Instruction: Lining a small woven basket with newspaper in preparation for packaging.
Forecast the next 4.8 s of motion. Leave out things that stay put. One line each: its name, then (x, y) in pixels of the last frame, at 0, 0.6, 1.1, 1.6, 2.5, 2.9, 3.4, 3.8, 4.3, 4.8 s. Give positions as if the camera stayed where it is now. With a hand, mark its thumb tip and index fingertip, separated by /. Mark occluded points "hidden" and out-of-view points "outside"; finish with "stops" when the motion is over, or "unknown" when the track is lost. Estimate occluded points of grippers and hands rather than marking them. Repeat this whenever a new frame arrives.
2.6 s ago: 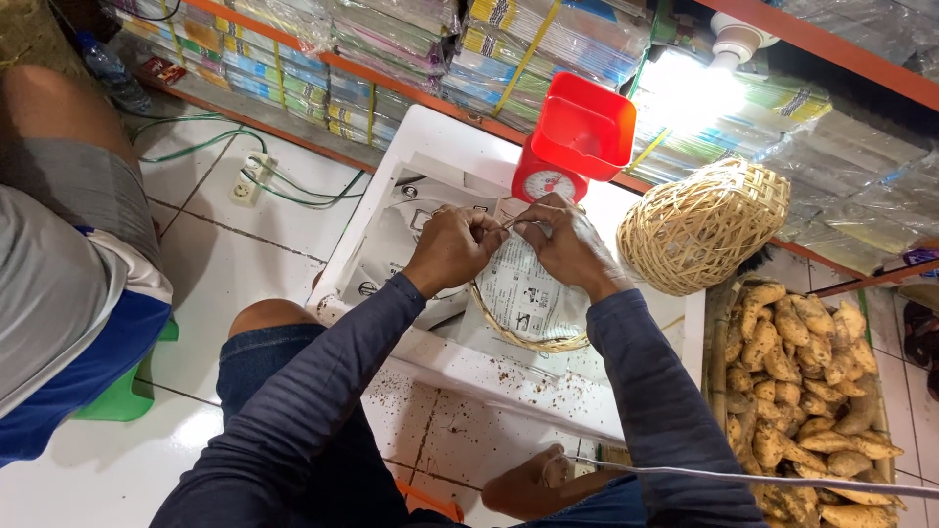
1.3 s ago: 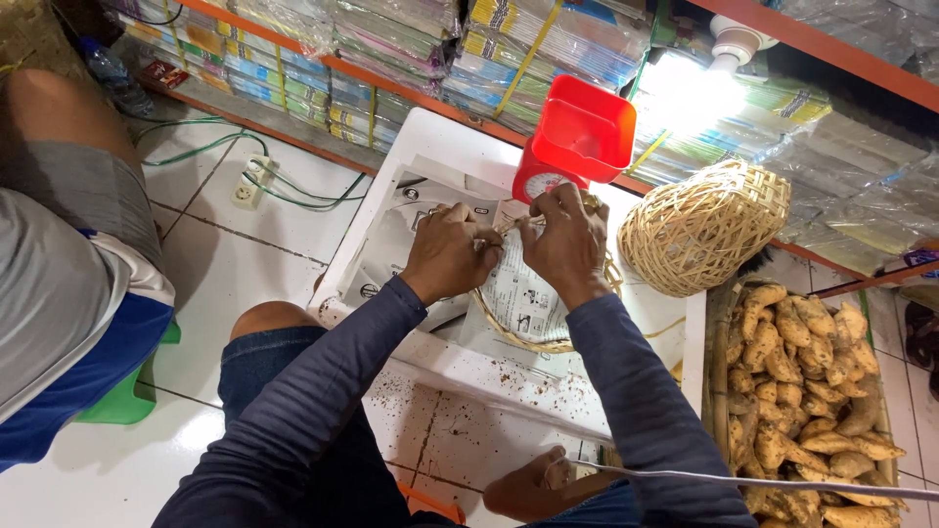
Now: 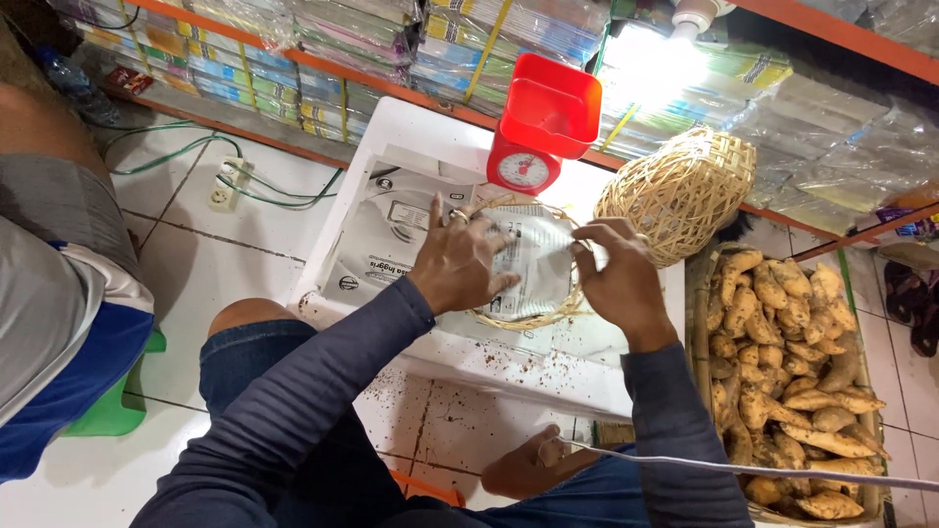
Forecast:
small woven basket: (524, 265) (517, 276) (511, 280) (514, 272) (513, 267) (516, 268) (508, 275) (503, 274) (504, 274) (454, 164)
cut newspaper liner: (525, 261) (512, 270) (508, 276) (515, 271) (509, 262) (514, 264) (505, 269) (502, 270) (500, 270) (448, 160)
left hand: (519, 276)/(508, 239) (478, 255)/(462, 221) (470, 249)/(469, 228) (499, 284)/(525, 249) (542, 304)/(558, 263) (503, 263)/(502, 221) (485, 264)/(473, 260) (485, 271)/(481, 257) (467, 273)/(481, 268) (412, 180)/(425, 182)
right hand: (575, 249)/(571, 237) (588, 297)/(584, 286) (535, 298)/(583, 289) (530, 322)/(523, 254) (570, 305)/(553, 298) (561, 305)/(536, 312) (540, 312)/(515, 317) (530, 315)/(513, 309) (530, 317)/(510, 303) (502, 173)/(474, 185)

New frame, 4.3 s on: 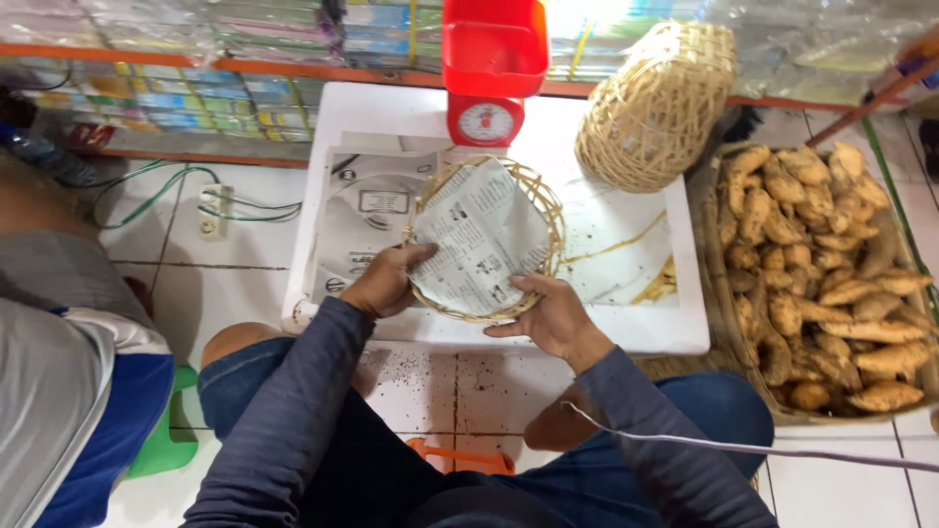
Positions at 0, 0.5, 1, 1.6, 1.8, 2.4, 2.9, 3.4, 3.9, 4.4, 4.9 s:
small woven basket: (486, 241) (404, 139) (365, 73) (356, 77) (356, 76) (350, 74) (354, 73) (362, 74) (351, 72) stops
cut newspaper liner: (480, 238) (398, 137) (356, 67) (343, 62) (344, 64) (334, 55) (342, 55) (348, 58) (337, 53) stops
left hand: (440, 250)/(456, 241) (359, 168)/(377, 166) (325, 90)/(338, 97) (289, 48)/(306, 79) (280, 56)/(302, 85) (288, 56)/(287, 85) (322, 69)/(293, 80) (318, 82)/(292, 76) (299, 83)/(301, 75) (344, 162)/(314, 159) (373, 231)/(320, 202)
right hand: (513, 280)/(494, 269) (445, 138)/(425, 157) (380, 73)/(387, 95) (385, 64)/(409, 85) (390, 70)/(411, 90) (381, 87)/(378, 127) (443, 146)/(430, 173) (554, 220)/(518, 234) (585, 270)/(580, 260) (556, 278)/(564, 269) (512, 209)/(522, 146)

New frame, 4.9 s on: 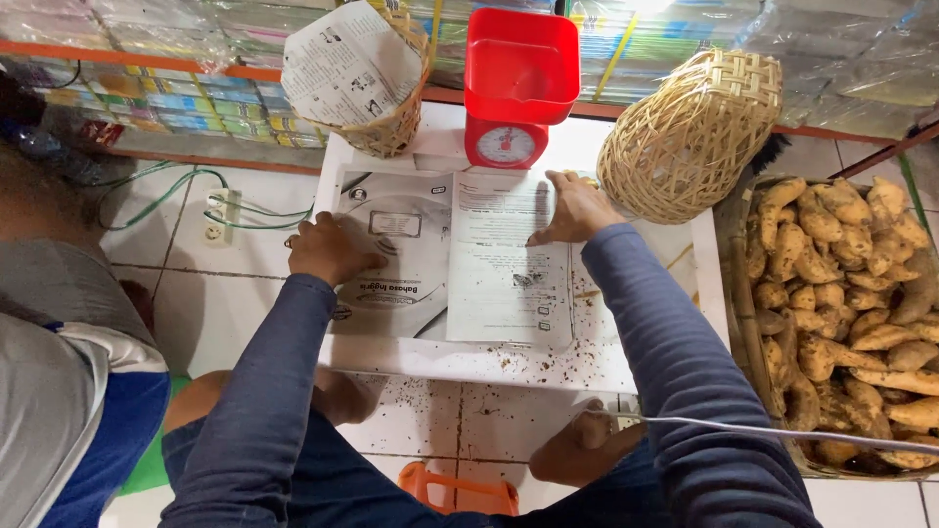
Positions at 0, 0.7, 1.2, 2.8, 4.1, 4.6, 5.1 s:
open newsprint booklet: (449, 255) (445, 255) (449, 284) (493, 359) (587, 348) (596, 264) (555, 394)
left hand: (382, 259)/(327, 224) (372, 254)/(325, 235) (365, 293)/(336, 274) (361, 302)/(346, 231) (439, 336)/(483, 299) (449, 269)/(450, 248) (418, 362)/(433, 352)
right hand: (530, 239)/(545, 171) (526, 257)/(533, 230) (544, 292)/(536, 276) (619, 353)/(589, 309) (688, 317)/(688, 349) (714, 319)/(719, 306) (644, 364)/(630, 387)

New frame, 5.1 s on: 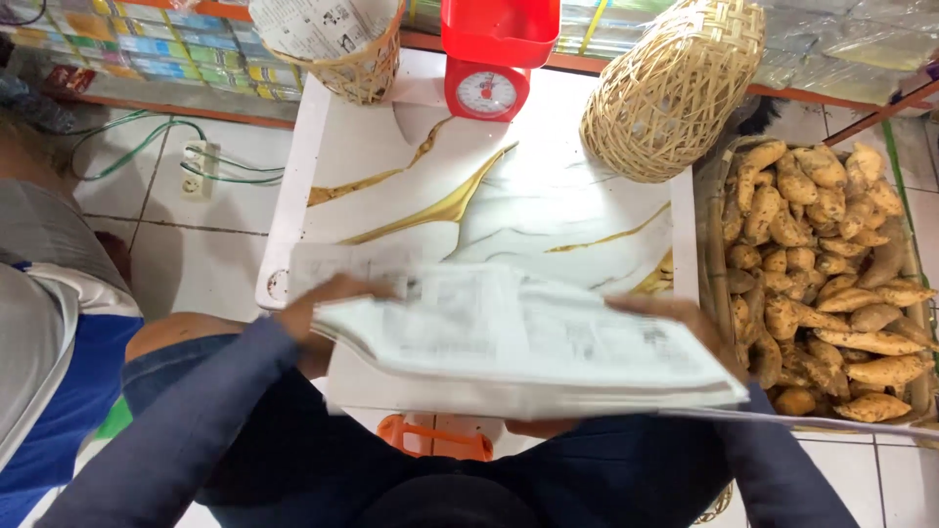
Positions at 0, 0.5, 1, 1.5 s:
open newsprint booklet: (521, 334) (523, 257) (556, 268) (610, 363)
left hand: (387, 304)/(403, 296) (384, 257)/(406, 234) (395, 262)/(429, 246) (456, 323)/(482, 310)
right hand: (606, 303)/(592, 327) (636, 306)/(627, 272) (684, 308)/(659, 262) (719, 363)/(687, 324)

